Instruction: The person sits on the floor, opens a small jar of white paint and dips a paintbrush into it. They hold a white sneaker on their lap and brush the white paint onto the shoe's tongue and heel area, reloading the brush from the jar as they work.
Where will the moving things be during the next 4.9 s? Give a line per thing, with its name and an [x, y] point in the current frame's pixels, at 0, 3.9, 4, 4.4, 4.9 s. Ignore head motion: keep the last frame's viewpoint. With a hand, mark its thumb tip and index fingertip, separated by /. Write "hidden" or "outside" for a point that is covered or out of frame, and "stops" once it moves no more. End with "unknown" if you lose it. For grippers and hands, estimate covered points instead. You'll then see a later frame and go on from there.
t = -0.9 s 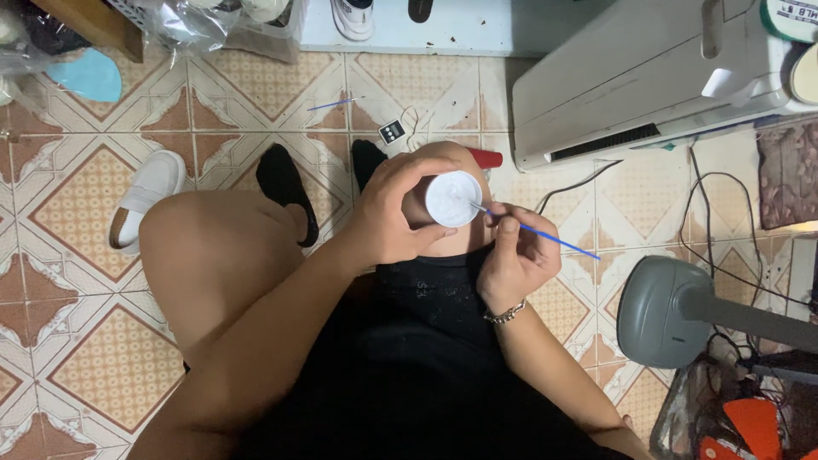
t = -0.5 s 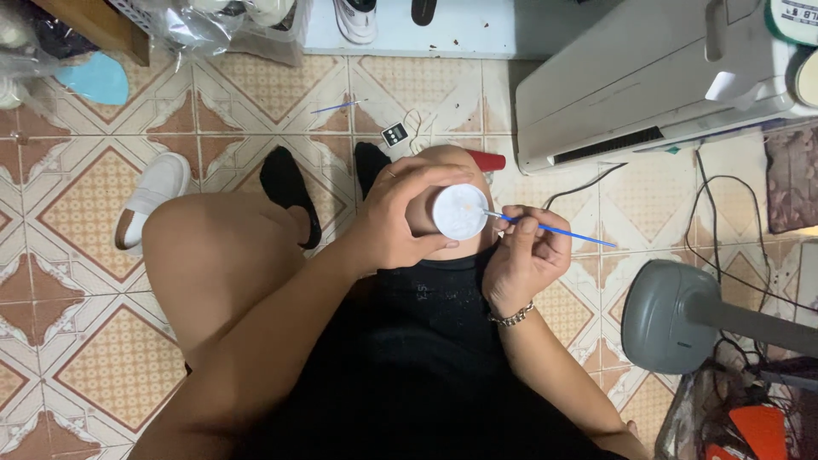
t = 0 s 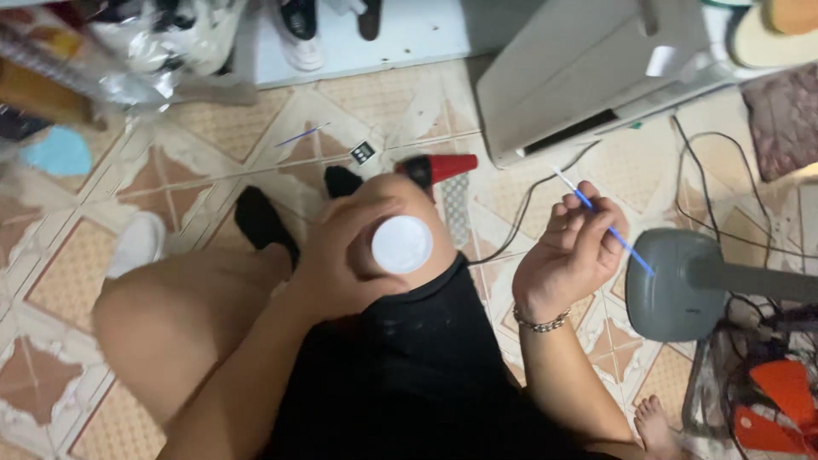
small jar of white paint: [400, 245] [410, 267] stops
blue-handled paintbrush: [603, 221] [655, 23] [636, 45] [529, 233] [524, 267]
white lace-up sneaker with black lining: hidden [444, 39] [433, 78] [405, 311] [390, 337]
right hand: [608, 218]/[600, 205] [593, 81]/[582, 36] [579, 105]/[562, 66] [507, 285]/[482, 249] [500, 292]/[504, 254]

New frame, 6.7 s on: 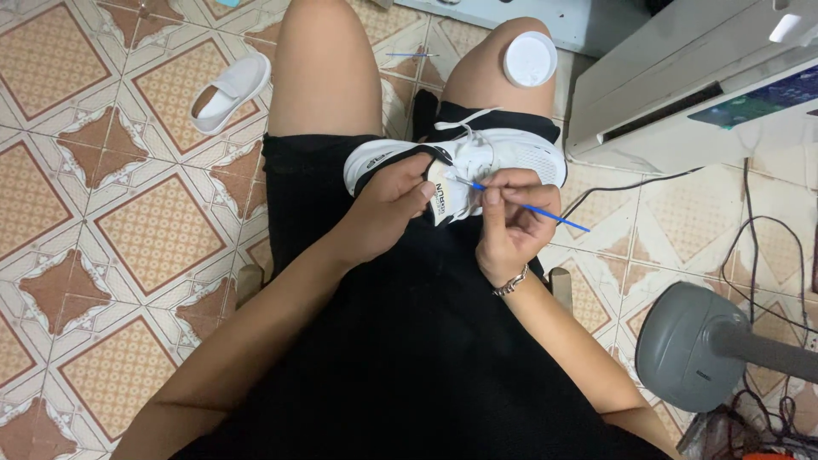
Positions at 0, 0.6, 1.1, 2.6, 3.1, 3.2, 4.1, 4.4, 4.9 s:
blue-handled paintbrush: [524, 206] [519, 205] [518, 205] [502, 220] [509, 223] [510, 224] [527, 199] [521, 192] [531, 193]
right hand: [490, 190]/[511, 194] [486, 190]/[507, 194] [487, 189]/[507, 193] [471, 196]/[489, 204] [477, 198]/[496, 206] [479, 198]/[500, 206] [495, 183]/[517, 187] [493, 178]/[514, 182] [501, 176]/[523, 182]

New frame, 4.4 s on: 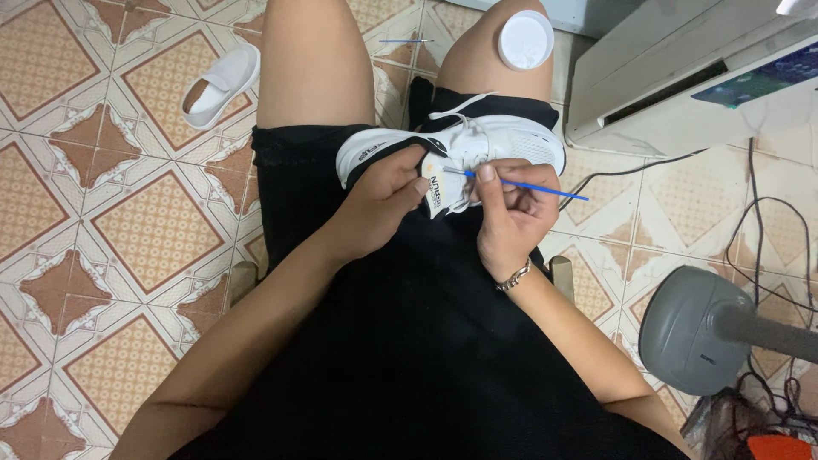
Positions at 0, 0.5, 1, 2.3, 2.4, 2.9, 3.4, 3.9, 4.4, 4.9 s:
blue-handled paintbrush: [518, 184] [528, 185] [530, 191] [532, 196] [531, 193] [534, 193] [535, 193] [529, 192] stops
right hand: [489, 171]/[511, 174] [497, 169]/[520, 173] [496, 171]/[522, 179] [500, 179]/[522, 186] [500, 177]/[522, 183] [501, 178]/[524, 182] [502, 178]/[525, 182] [495, 176]/[519, 180] [490, 181]/[514, 185] [487, 181]/[511, 185]

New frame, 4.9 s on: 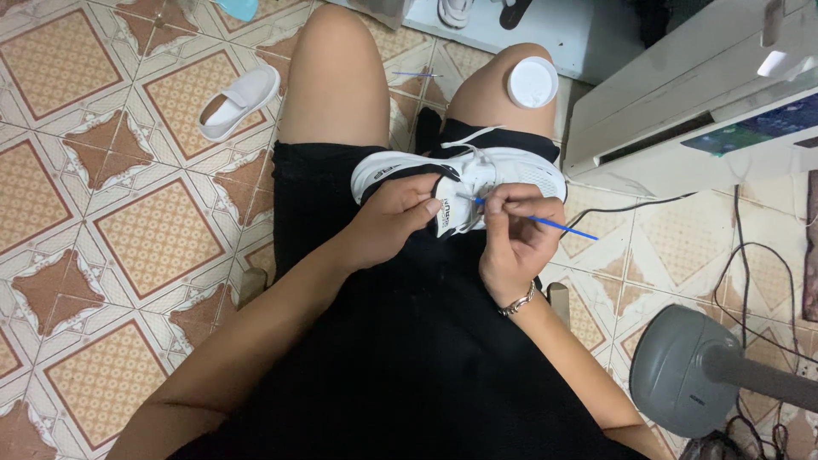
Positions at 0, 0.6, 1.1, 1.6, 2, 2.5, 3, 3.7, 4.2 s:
blue-handled paintbrush: [529, 217] [525, 222] [523, 222] [523, 228] [519, 224] [520, 229] [526, 228] [527, 214] [522, 201]
right hand: [494, 204]/[518, 209] [490, 206]/[510, 213] [488, 206]/[508, 213] [487, 210]/[507, 217] [485, 207]/[504, 215] [488, 208]/[506, 217] [491, 208]/[508, 217] [495, 201]/[518, 207] [492, 188]/[512, 193]

